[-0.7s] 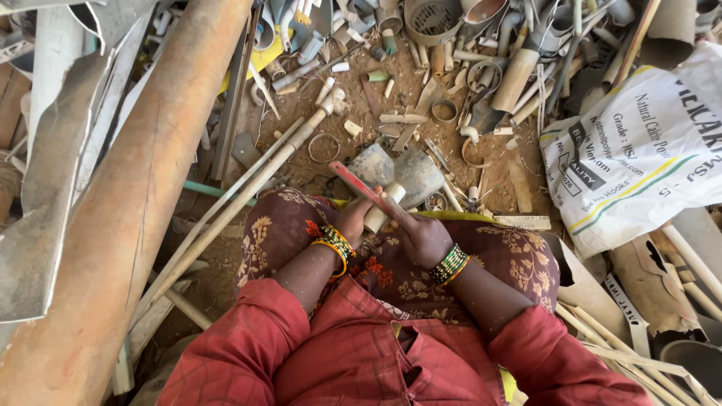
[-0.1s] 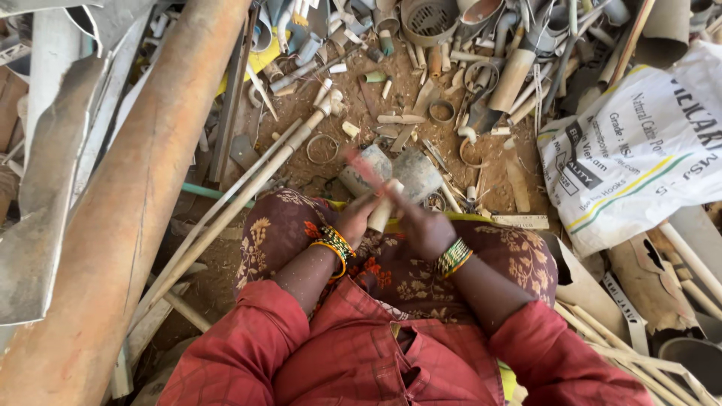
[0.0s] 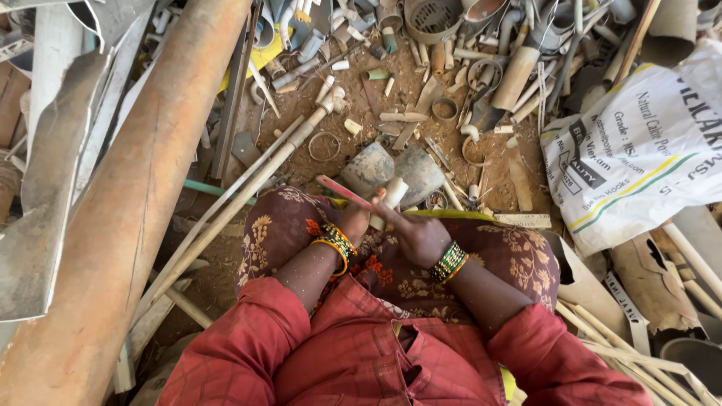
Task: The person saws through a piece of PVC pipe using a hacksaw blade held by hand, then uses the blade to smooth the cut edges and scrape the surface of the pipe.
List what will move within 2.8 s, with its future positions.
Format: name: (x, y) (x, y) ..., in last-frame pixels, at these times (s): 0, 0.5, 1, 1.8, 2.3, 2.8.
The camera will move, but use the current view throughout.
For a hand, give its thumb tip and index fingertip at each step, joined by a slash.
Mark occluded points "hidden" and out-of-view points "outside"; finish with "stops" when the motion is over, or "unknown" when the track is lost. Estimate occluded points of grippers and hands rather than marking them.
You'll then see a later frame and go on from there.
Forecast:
red hacksaw blade: (351, 196) (391, 156) (391, 160) (381, 159) (360, 185) (383, 159)
left hand: (379, 190)/(393, 189) (375, 189)/(390, 187) (378, 192)/(393, 190) (369, 186)/(385, 182) stops
right hand: (404, 220)/(384, 196) (410, 205)/(407, 176) (411, 205)/(414, 173) (411, 198)/(401, 174) (402, 208)/(389, 188) (408, 198)/(403, 178)

